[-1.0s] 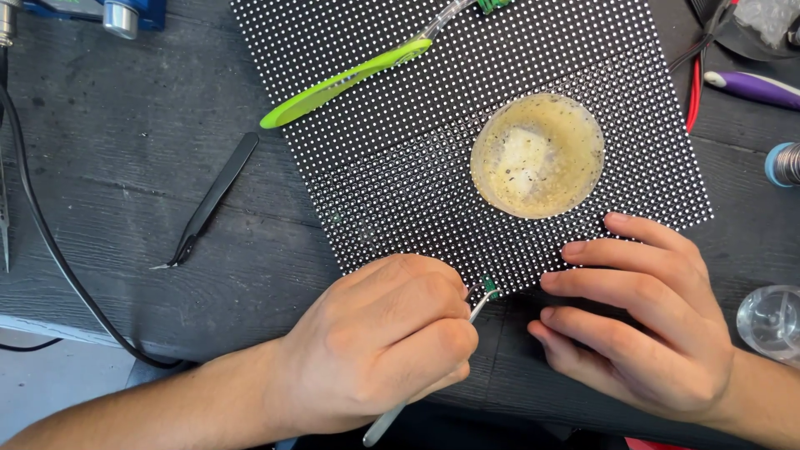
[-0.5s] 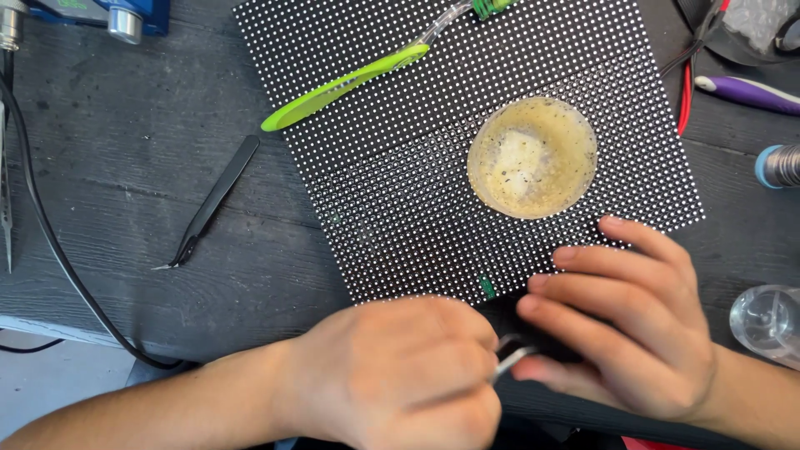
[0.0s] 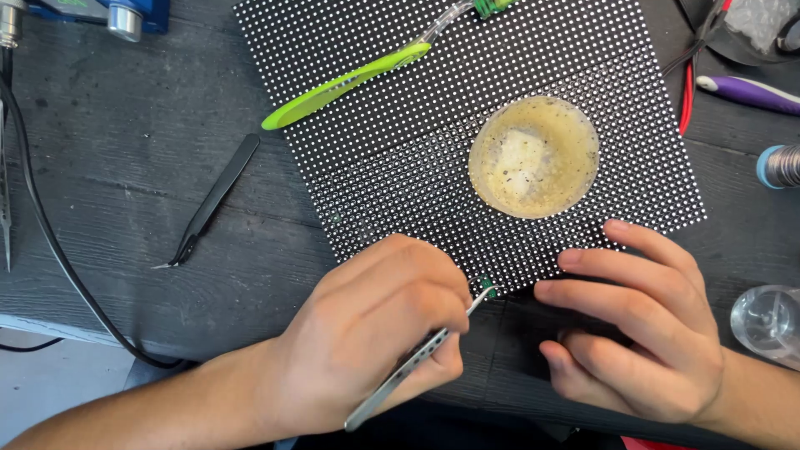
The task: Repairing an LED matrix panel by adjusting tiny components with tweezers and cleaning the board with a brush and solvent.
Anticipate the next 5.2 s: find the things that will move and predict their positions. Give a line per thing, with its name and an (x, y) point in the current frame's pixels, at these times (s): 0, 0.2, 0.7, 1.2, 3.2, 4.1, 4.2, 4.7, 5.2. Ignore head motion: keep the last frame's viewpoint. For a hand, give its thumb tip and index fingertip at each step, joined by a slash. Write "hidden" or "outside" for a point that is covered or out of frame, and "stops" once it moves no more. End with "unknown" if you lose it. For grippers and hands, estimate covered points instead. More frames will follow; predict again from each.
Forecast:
silver curved tweezers with perforated handle: (416, 359) (414, 344) (427, 365) (492, 299) (495, 298) stops
left hand: (465, 323)/(459, 325) (463, 318)/(456, 305) (477, 343)/(473, 339) (485, 348)/(463, 362) (488, 340)/(467, 361) (490, 344)/(471, 363) (489, 342)/(470, 360) (491, 342)/(474, 355) (490, 341)/(475, 355)
right hand: (545, 346)/(573, 347) (530, 343)/(549, 330) (531, 340)/(540, 320) (536, 339)/(547, 320) stops

